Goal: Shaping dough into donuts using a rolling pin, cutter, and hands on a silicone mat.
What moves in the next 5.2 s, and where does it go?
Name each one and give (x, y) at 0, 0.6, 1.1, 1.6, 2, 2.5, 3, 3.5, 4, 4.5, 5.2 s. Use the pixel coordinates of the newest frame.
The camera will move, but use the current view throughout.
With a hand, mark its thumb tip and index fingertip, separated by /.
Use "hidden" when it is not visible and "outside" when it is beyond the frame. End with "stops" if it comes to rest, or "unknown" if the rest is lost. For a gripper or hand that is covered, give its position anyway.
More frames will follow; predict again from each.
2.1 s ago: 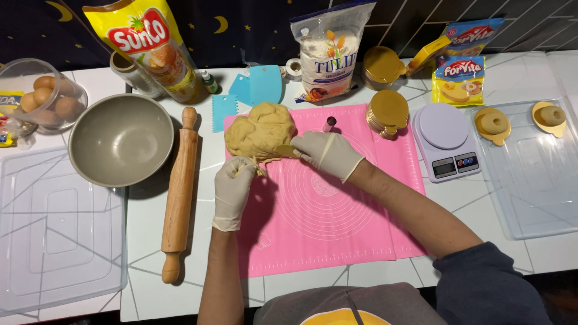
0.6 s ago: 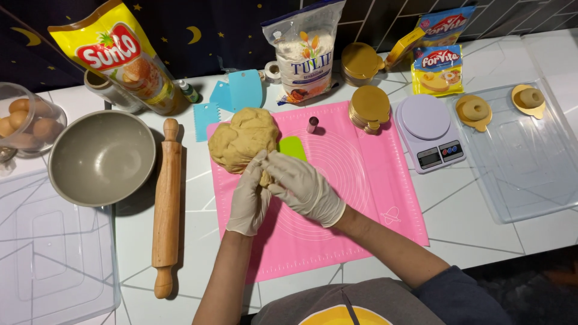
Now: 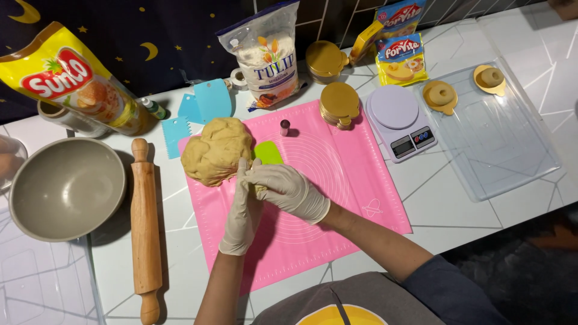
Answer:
green plastic dough scraper: (268, 154) (268, 154) (268, 154) (268, 154) (268, 154) (268, 154) (268, 154) (268, 154) (268, 154) (268, 154) (258, 171)
small dough piece: (259, 190) (253, 180) (244, 179) (242, 178) (252, 182) (329, 128) (410, 102) (401, 106) stops
left hand: (249, 184)/(244, 161) (257, 176)/(257, 168) (246, 173)/(247, 166) (247, 175)/(244, 165) (263, 181)/(250, 169) (227, 174)/(222, 168) (226, 174)/(223, 168) (223, 175)/(221, 169) (222, 175)/(220, 170) (226, 178)/(189, 166) (226, 177)/(190, 166)
right hand: (249, 196)/(245, 180) (400, 131)/(409, 112) (415, 142)/(427, 128) (402, 129)/(414, 116) (261, 194)/(245, 170) (315, 138)/(322, 115) (402, 105)/(411, 88) (390, 108)/(401, 92) (308, 150)/(306, 139) (280, 140)/(293, 126) (259, 180)/(262, 157)

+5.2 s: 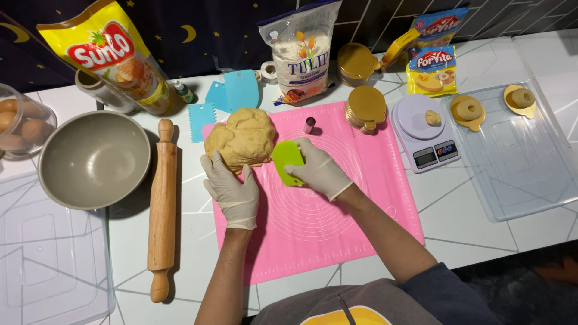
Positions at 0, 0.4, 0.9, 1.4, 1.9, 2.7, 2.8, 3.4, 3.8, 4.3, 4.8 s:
green plastic dough scraper: (288, 162) (233, 152) (209, 161) (251, 164) (219, 160) (241, 160) (225, 162) (259, 164) (279, 156) (265, 144) (282, 140)
small dough piece: hidden hidden hidden hidden (231, 175) (233, 176) (232, 179) (234, 181) (246, 171) (245, 168) (259, 169)
left hand: (247, 166)/(215, 151) (245, 174)/(215, 170) (235, 173)/(222, 176) (253, 178)/(221, 169) (239, 175)/(229, 184) (246, 174)/(230, 179) (240, 176)/(231, 182) (245, 181)/(236, 183) (252, 170)/(250, 164) (250, 171)/(248, 156) (261, 165)/(259, 163)
right hand: (283, 173)/(287, 150) (243, 161)/(241, 145) (218, 167)/(210, 153) (259, 170)/(256, 158) (229, 166)/(220, 153) (251, 166)/(248, 154) (234, 169)/(230, 156) (267, 168)/(260, 155) (279, 158)/(275, 134) (266, 132)/(256, 126) (271, 176)/(261, 160)

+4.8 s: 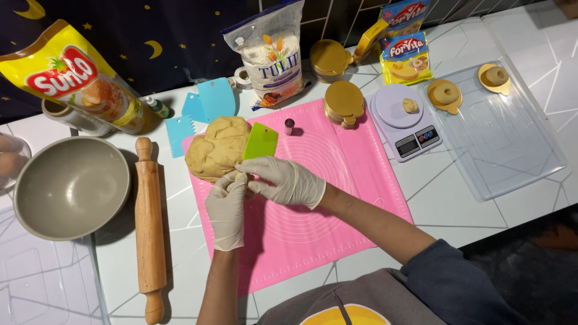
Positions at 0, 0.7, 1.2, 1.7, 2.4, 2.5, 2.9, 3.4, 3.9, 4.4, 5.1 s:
green plastic dough scraper: (260, 144) (260, 144) (260, 144) (260, 144) (256, 146) (255, 147) (267, 143) (227, 168) (246, 165) (259, 157) (236, 155)
small metal tube cutter: (289, 126) (289, 126) (289, 126) (289, 126) (277, 126) (281, 122) (293, 113) (308, 100) stops
small dough piece: (240, 177) (396, 97) (396, 106) stops
small dough piece: hidden hidden hidden hidden hidden hidden hidden hidden hidden (260, 170) (240, 180)
left hand: (242, 173)/(240, 171) (226, 176)/(228, 168) (226, 175)/(227, 167) (230, 175)/(185, 168) (236, 175)/(188, 165) (236, 176)/(188, 165) (235, 175)/(187, 164) (236, 176)/(188, 164) (242, 177)/(198, 160) (245, 176)/(212, 157) (248, 176)/(240, 170)
right hand: (252, 183)/(240, 168) (394, 103)/(399, 88) (419, 98)/(417, 85) (283, 169)/(282, 139) (259, 162)/(260, 129) (267, 163)/(248, 128) (274, 141)/(276, 127) (237, 162)/(225, 160) (267, 159)/(249, 160) (272, 158)/(273, 152) (251, 157)/(242, 149)

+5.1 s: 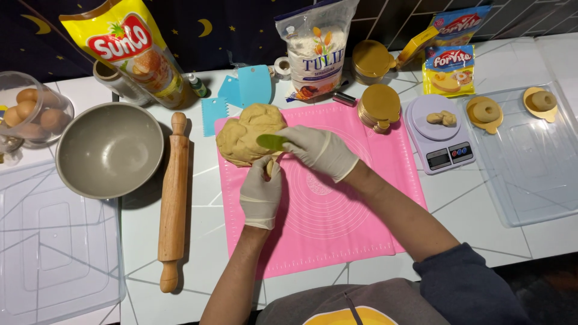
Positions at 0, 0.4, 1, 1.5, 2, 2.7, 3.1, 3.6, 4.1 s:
green plastic dough scraper: (272, 142) (274, 156) (301, 142) (309, 143) (309, 143) (309, 143) (309, 143) (299, 141) (297, 154)
small dough piece: (270, 167) (268, 170) (270, 157) (303, 174) (439, 107) (435, 108) (440, 109) stops
left hand: (277, 164)/(270, 157) (272, 167)/(267, 168) (274, 163)/(264, 141) (305, 171)/(299, 167) (264, 157)/(270, 154) (263, 158)/(269, 153) (257, 158)/(258, 152) (258, 160)/(225, 143) (260, 161)/(224, 143)
right hand: (286, 146)/(278, 137) (279, 157)/(266, 146) (309, 142)/(304, 124) (305, 181)/(302, 166) (435, 103)/(438, 97) (436, 104)/(439, 100) (355, 149)/(352, 147) (298, 154)/(303, 119) (301, 158)/(294, 142)

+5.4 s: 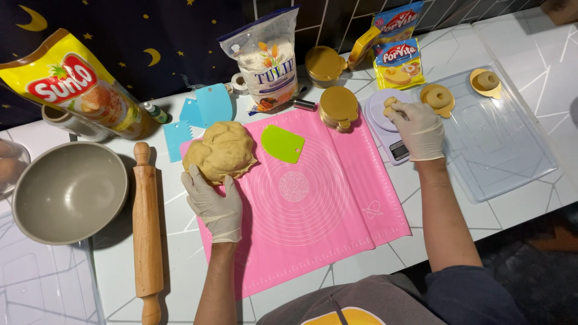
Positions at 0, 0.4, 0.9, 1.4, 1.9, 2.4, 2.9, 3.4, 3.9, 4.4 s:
left hand: (230, 177)/(192, 165) (230, 178)/(191, 164) (229, 176)/(191, 164) (263, 179)/(257, 168) (274, 187)/(276, 186) (215, 170)/(211, 168) (216, 170)/(212, 161) (216, 171)/(211, 161) (216, 170)/(208, 165) (274, 186)/(272, 176)
right hand: (387, 115)/(393, 106) (395, 117)/(394, 112) (396, 125)/(385, 117) (280, 187)/(277, 172) (270, 192)/(272, 180) (379, 116)/(391, 104) (391, 117)/(397, 113) (399, 122)/(393, 118) (307, 168)/(301, 157) (269, 181)/(267, 176)

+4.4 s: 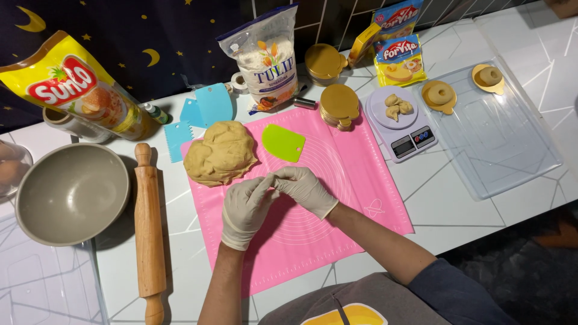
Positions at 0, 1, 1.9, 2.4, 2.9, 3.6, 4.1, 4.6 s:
small dough piece: (406, 107) (406, 107) (406, 107) (406, 107) (406, 107) (406, 107) (397, 106) (302, 164)
left hand: (274, 187)/(271, 177) (233, 172)/(205, 159) (234, 173)/(204, 159) (275, 187)/(274, 176) (262, 178)/(265, 174) (216, 169)/(206, 154) (220, 178)/(192, 162) (286, 170)/(294, 158)
right hand: (269, 182)/(267, 177) (385, 121)/(397, 113) (391, 118)/(390, 110) (269, 188)/(264, 158) (275, 183)/(268, 167) (330, 150)/(326, 136) (388, 113)/(388, 99) (298, 175)/(307, 138)

